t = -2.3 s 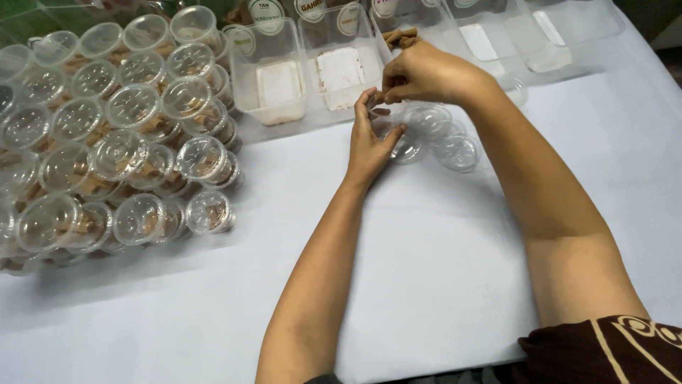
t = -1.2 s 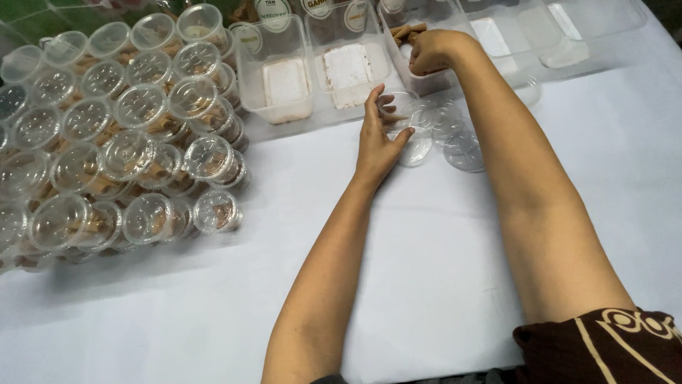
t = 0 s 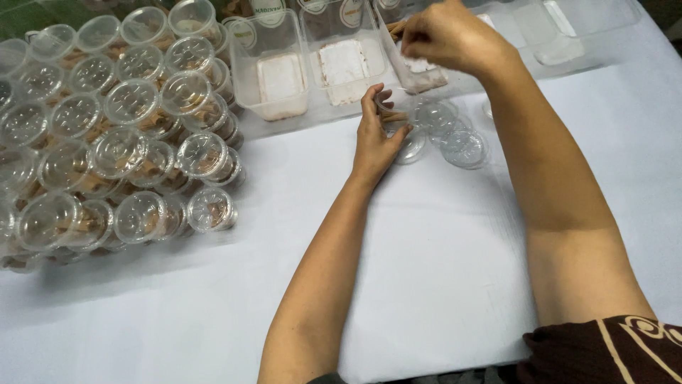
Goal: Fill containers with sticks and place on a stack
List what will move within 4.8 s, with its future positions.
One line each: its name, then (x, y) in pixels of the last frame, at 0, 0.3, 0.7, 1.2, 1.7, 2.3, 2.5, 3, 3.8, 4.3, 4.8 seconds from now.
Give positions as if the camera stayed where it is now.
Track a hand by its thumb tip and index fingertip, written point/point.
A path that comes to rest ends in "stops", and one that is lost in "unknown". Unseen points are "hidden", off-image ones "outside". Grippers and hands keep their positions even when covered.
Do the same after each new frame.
clear plastic cup: (393, 113) (393, 111) (391, 111) (392, 109) (392, 112) (391, 109) (392, 109) (391, 109) (391, 107) (391, 104) (380, 95)
brown incense cone: hidden hidden hidden (409, 44) (389, 105) (392, 111) (393, 110) (392, 111) hidden hidden hidden
brown incense cone: hidden hidden hidden hidden hidden hidden hidden hidden (416, 36) (397, 102) (384, 92)
left hand: (410, 128)/(383, 88) (408, 125)/(382, 86) (405, 124)/(380, 86) (407, 126)/(378, 81) (404, 124)/(382, 82) (405, 125)/(378, 86) (404, 126)/(378, 86) (403, 126)/(379, 87) (405, 121)/(380, 82) (402, 118)/(383, 79) (393, 108)/(363, 74)
right hand: (414, 52)/(406, 55) (417, 56)/(401, 50) (416, 59)/(403, 66) (409, 32)/(403, 27) (402, 105)/(393, 108) (412, 60)/(395, 59) (410, 53)/(413, 60) (402, 48)/(410, 60) (430, 25)/(419, 17) (410, 98)/(408, 98) (439, 81)/(419, 86)

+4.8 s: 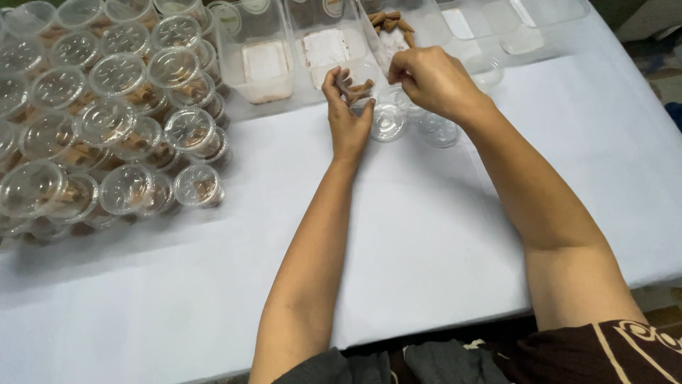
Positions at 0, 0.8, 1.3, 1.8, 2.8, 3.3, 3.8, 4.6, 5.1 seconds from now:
clear plastic cup: (357, 90) (347, 124) (349, 121) (356, 119) (343, 127) (343, 131) (343, 128) stops
clear round lid: (386, 123) (366, 113) (358, 117) (363, 114) (343, 123) stops
left hand: (370, 102)/(341, 70) (362, 141)/(329, 97) (370, 137)/(337, 96) (371, 137)/(351, 107) (315, 112)/(333, 100) (317, 113)/(331, 101) (313, 112)/(323, 96) (319, 116)/(323, 104) (315, 111)/(326, 103)
right hand: (412, 77)/(393, 81) (364, 109)/(359, 85) (359, 114)/(356, 89) (363, 108)/(361, 84) (352, 124)/(340, 94) (356, 118)/(342, 97) (356, 119)/(343, 96) (356, 123)/(348, 93) (348, 142)/(345, 95)

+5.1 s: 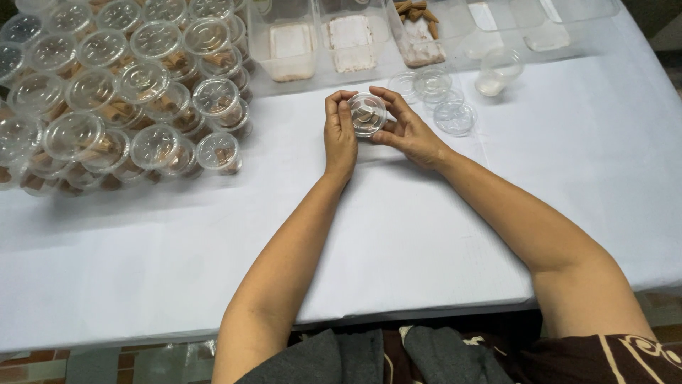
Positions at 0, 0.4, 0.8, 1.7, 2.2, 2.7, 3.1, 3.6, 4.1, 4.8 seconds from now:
clear plastic cup: (364, 118) (364, 118) (362, 117) (367, 113) (367, 112) (366, 115) (360, 113) (314, 89) (196, 102) (174, 109)
clear round lid: (365, 114) (364, 113) (362, 112) (368, 104) (368, 104) (368, 106) (362, 105) (312, 79) (191, 91) (167, 100)
left hand: (340, 102)/(351, 95) (338, 101)/(351, 95) (335, 101)/(348, 95) (351, 106)/(349, 92) (349, 107)/(349, 93) (350, 107)/(351, 91) (346, 105)/(340, 93) (295, 105)/(310, 89) (221, 135)/(209, 106) (212, 137)/(200, 115)
right hand: (370, 135)/(371, 89) (371, 134)/(370, 88) (383, 111)/(367, 90) (373, 133)/(378, 79) (380, 119)/(377, 84) (380, 118)/(377, 82) (367, 131)/(371, 83) (325, 100)/(330, 65) (223, 107)/(226, 71) (208, 113)/(210, 80)

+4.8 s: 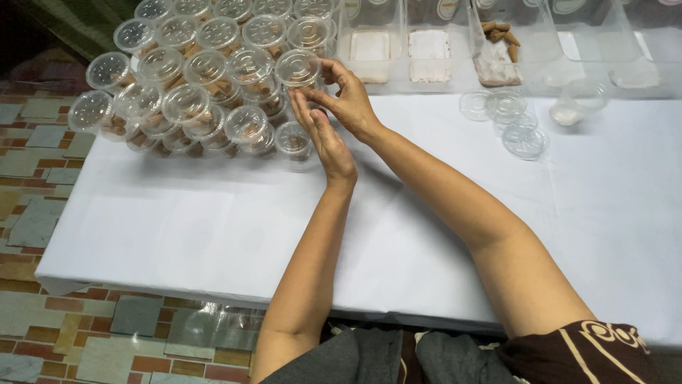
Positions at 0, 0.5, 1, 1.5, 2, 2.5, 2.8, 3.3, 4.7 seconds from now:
clear plastic cup: (299, 78) (342, 78) stops
clear round lid: (297, 68) (342, 69) stops
clear plastic cup: hidden hidden hidden (514, 98) (482, 105) (477, 105) (479, 103) (490, 121) (504, 117)
nested clear plastic cups: (576, 103) (576, 103) (575, 99) (548, 83) (620, 69) (626, 111) (648, 111) stops
brown incense cone: hidden hidden hidden hidden hidden hidden hidden (499, 55) (492, 105)
left hand: (310, 112)/(295, 92) (387, 134)/(367, 106) (466, 160)/(470, 134) (516, 114)/(505, 73) (494, 117)/(475, 83) (492, 116)/(467, 86) (495, 115)/(472, 84) (502, 132)/(483, 95) (519, 132)/(498, 84)
right hand: (303, 91)/(309, 62) (374, 92)/(371, 74) (563, 108)/(573, 86) (522, 107)/(513, 100) (606, 80)/(593, 80) (602, 108)/(605, 112) (564, 51)/(556, 46) (504, 63)/(503, 45) (499, 107)/(503, 113)

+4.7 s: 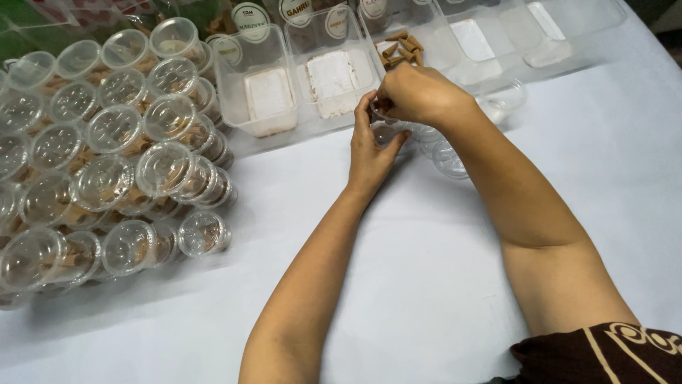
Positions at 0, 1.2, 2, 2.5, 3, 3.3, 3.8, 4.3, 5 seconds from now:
brown incense cone: hidden (394, 63) (381, 108) (386, 119) (384, 117) (384, 116) hidden hidden hidden
brown incense cone: hidden hidden hidden hidden hidden (384, 53) (379, 109) (385, 113) (384, 112)
right hand: (388, 109)/(394, 113) (402, 72)/(407, 73) (391, 103)/(394, 112) (405, 53)/(397, 56) (397, 61)/(391, 61) (396, 47)/(390, 50) (384, 107)/(378, 103) (403, 38)/(395, 41) (408, 61)/(401, 62)

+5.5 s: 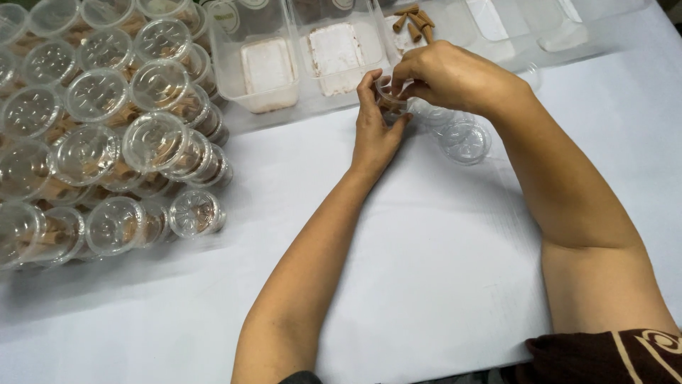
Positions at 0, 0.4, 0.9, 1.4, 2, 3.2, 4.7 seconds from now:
clear plastic cup: (391, 100) (382, 92) (348, 122) (367, 146) (368, 144) (369, 140) (377, 141)
clear round lid: hidden (414, 108) (406, 89) (375, 134) (377, 134) (377, 132) (385, 135)
brown incense cone: (392, 94) (388, 87) (351, 118) hidden hidden hidden hidden
left hand: (409, 116)/(380, 72) (402, 108)/(363, 70) (364, 132)/(325, 103) (385, 165)/(345, 116) (387, 162)/(360, 129) (384, 159)/(360, 124) (388, 160)/(367, 124)
right hand: (404, 95)/(398, 94) (431, 115)/(420, 94) (424, 76)/(413, 65) (382, 121)/(372, 107) (385, 121)/(379, 109) (394, 109)/(390, 97) (398, 122)/(394, 108)

